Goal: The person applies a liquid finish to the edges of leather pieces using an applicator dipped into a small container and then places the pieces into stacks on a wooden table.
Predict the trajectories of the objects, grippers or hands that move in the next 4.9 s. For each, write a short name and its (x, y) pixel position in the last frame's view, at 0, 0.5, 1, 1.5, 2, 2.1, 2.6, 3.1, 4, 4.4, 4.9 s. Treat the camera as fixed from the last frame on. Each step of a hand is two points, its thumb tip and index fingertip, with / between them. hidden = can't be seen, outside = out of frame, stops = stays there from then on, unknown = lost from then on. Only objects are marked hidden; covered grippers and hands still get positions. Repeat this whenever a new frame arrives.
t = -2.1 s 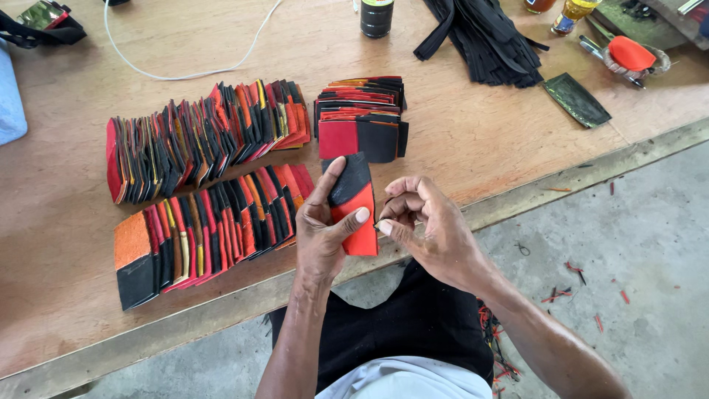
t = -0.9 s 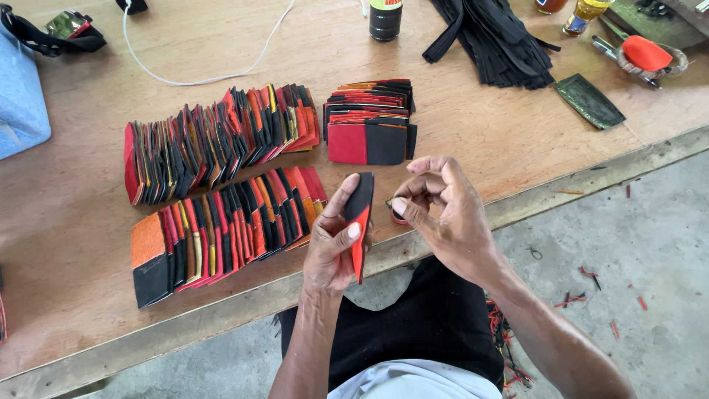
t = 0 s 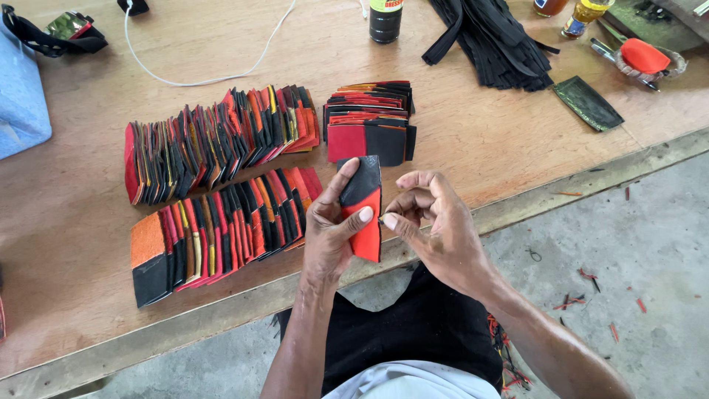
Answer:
small metal edge applicator: (382, 219) (381, 240) (405, 216) (404, 212) (409, 213) (407, 214) (398, 206) (403, 206) (410, 207) (403, 209) (404, 211)
bright red and black leather piece with curved seam: (361, 208) (310, 197) (58, 264) (115, 272) (136, 262) (136, 262) (139, 254) (190, 241) (197, 247) stops
row of red, black and yellow leather pieces: (234, 231) (234, 231) (234, 231) (234, 231) (234, 231) (234, 231) (228, 235) (264, 225) stops
left hand: (374, 214)/(355, 164) (320, 197)/(274, 148) (81, 269)/(63, 266) (121, 276)/(117, 277) (88, 299)/(137, 272) (83, 301)/(127, 266) (159, 275)/(146, 250) (218, 266)/(198, 239) (384, 142)/(372, 76) (393, 143)/(377, 75) (345, 157)/(320, 131)
right hand: (389, 217)/(401, 184) (385, 243)/(396, 209) (412, 219)/(424, 187) (410, 213)/(423, 183) (416, 214)/(427, 186) (414, 215)/(425, 187) (405, 206)/(415, 178) (409, 207)/(419, 178) (416, 209)/(428, 179) (406, 209)/(416, 182) (408, 212)/(404, 186)

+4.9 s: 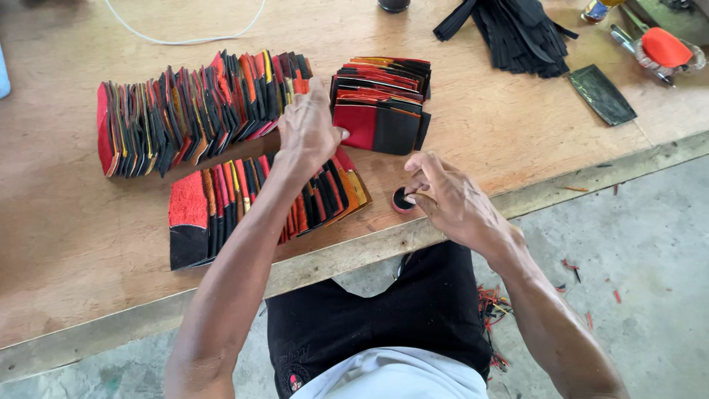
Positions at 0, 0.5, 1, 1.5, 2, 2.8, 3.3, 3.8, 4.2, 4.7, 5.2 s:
small metal edge applicator: (409, 195) (407, 197) (403, 191) (406, 179) (406, 177) (395, 193) (389, 212) (403, 215) (416, 206) (406, 205) (394, 207)
crimson and black leather piece: (374, 129) (313, 112) (337, 220) (370, 232) (374, 231) (368, 204) (358, 177) (270, 165) (133, 225) (172, 226) (169, 232)
left hand: (347, 133)/(322, 102) (293, 85)/(262, 61) (337, 219)/(327, 186) (373, 230)/(370, 192) (378, 231)/(375, 193) (373, 202)/(365, 165) (361, 175)/(347, 136) (283, 176)/(246, 147) (141, 235)/(128, 226) (155, 264)/(175, 240) (289, 181)/(294, 150)
right hand: (413, 196)/(412, 170) (412, 197)/(410, 169) (405, 195)/(413, 163) (413, 179)/(429, 145) (413, 179)/(429, 144) (401, 194)/(417, 159) (394, 213)/(407, 180) (407, 221)/(422, 184) (424, 209)/(439, 174) (412, 207)/(426, 174) (398, 209)/(413, 180)

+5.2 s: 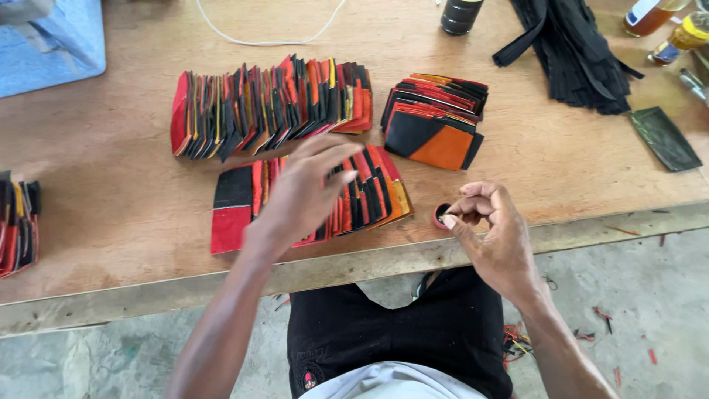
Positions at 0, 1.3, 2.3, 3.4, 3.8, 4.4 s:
small metal edge applicator: (443, 216) (476, 209) (424, 185) (418, 199) (414, 211) (408, 232)
orange and black leather piece: (429, 141) (400, 97) (396, 239) (394, 208) (386, 197) (372, 185)
left hand: (346, 177)/(355, 149) (391, 89)/(374, 60) (398, 225)/(395, 194) (406, 215)/(391, 160) (401, 207)/(381, 149) (391, 194)/(365, 134)
right hand: (447, 218)/(466, 191) (482, 212)/(509, 180) (432, 187)/(448, 157) (423, 202)/(444, 169) (420, 213)/(438, 181) (414, 233)/(430, 198)

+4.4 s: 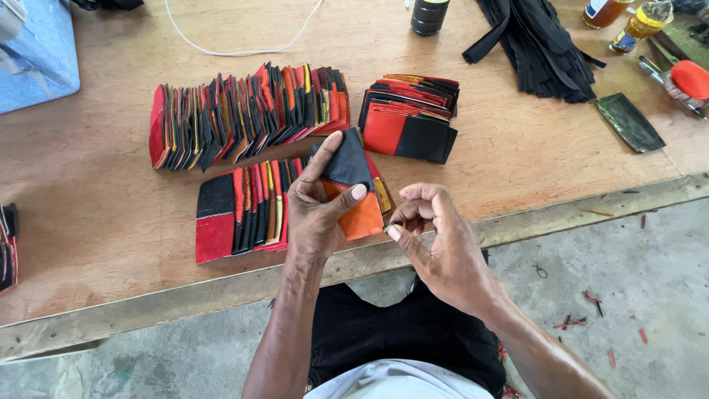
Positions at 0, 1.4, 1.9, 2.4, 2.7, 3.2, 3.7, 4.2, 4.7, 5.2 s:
small metal edge applicator: (387, 228) (457, 197) (459, 210) (467, 235) (476, 236) stops
orange and black leather piece: (349, 185) (211, 218) (214, 217) (214, 214) (214, 214) (214, 214) (214, 214) (214, 214) (208, 224) (77, 125)
row of red, black and yellow leather pieces: (286, 202) (286, 202) (286, 202) (286, 202) (286, 202) (286, 202) (286, 202) (303, 197) (281, 200) (155, 103)
left hand: (368, 193)/(340, 137) (182, 264)/(213, 230) (191, 265)/(215, 230) (202, 264)/(214, 227) (205, 263)/(215, 225) (201, 271)/(197, 213) (259, 261)/(196, 198) (298, 253)/(253, 192) (310, 245)/(275, 182) (174, 171)/(84, 100)
right hand: (392, 229)/(405, 195) (462, 197)/(469, 172) (465, 208)/(472, 183) (473, 230)/(486, 212) (487, 229)/(502, 215) (525, 248)/(518, 223) (392, 157)/(397, 152) (374, 142)/(371, 159) (293, 212)/(299, 171) (111, 130)/(101, 65)

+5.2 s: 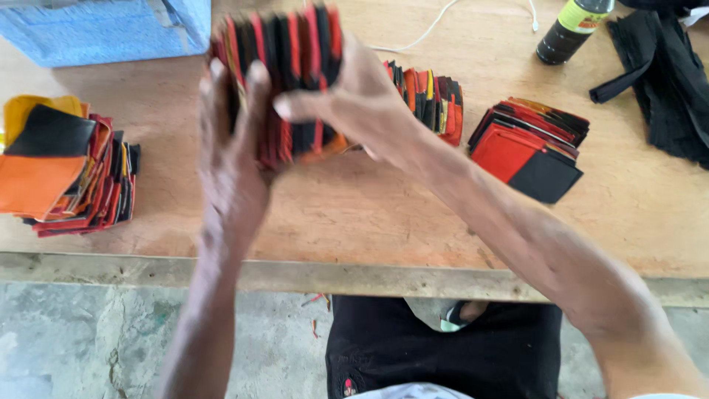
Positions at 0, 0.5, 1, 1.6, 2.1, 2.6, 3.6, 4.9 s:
small metal edge applicator: (555, 289) (555, 289) (555, 289) (555, 289) (555, 289) (562, 283) (556, 251) (536, 248)
orange and black leather piece: (219, 94) (198, 101) (186, 107) stops
bright red and black leather piece with straight seam: (525, 164) (525, 164) (525, 164) (525, 164) (525, 164) (525, 164) (525, 164) (472, 218)
row of red, black and yellow leather pieces: (282, 86) (247, 92) (233, 98) (233, 106) stops
left hand: (293, 156)/(257, 77) (253, 129)/(248, 63) (277, 128)/(255, 79) (498, 158)/(484, 100) (605, 149)/(580, 109) (594, 158)/(568, 117) (510, 200)/(524, 158) (469, 185)/(462, 169)
right hand: (280, 111)/(283, 48) (252, 62)/(275, 87) (275, 84)/(278, 70) (632, 187)/(642, 167) (630, 285)/(631, 267) (598, 283)/(601, 267) (594, 252)/(588, 237) (562, 248)/(565, 232)

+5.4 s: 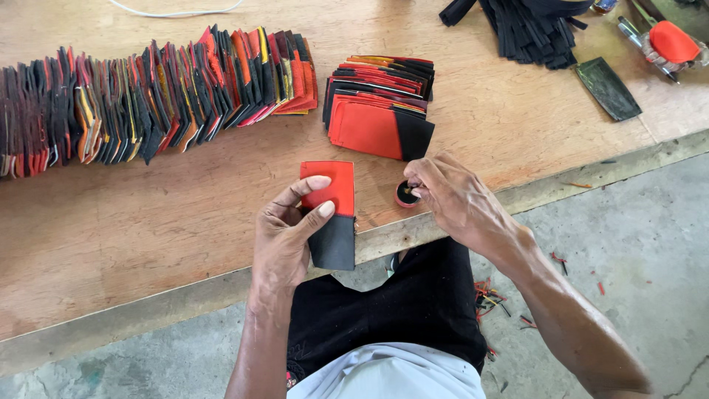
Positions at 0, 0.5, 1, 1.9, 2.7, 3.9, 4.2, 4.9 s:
small metal edge applicator: (409, 191) (411, 189) (413, 178) (388, 164) (379, 176) (365, 219) (376, 178) (356, 224)
bright red and black leather piece with straight seam: (330, 215) (347, 219) (353, 218) (358, 219) (352, 207) (332, 175) (337, 189) (326, 171)
left hand: (331, 209)/(323, 183) (350, 209)/(345, 185) (361, 209)/(353, 184) (359, 210)/(354, 175) (357, 200)/(348, 163) (350, 187)/(317, 131) (349, 196)/(329, 142) (343, 178)/(310, 121)
right hand: (416, 188)/(411, 176) (417, 193)/(416, 180) (420, 181)/(431, 157) (397, 166)/(410, 135) (388, 179)/(398, 149) (372, 227)/(383, 194) (390, 186)/(407, 155) (365, 232)/(378, 200)

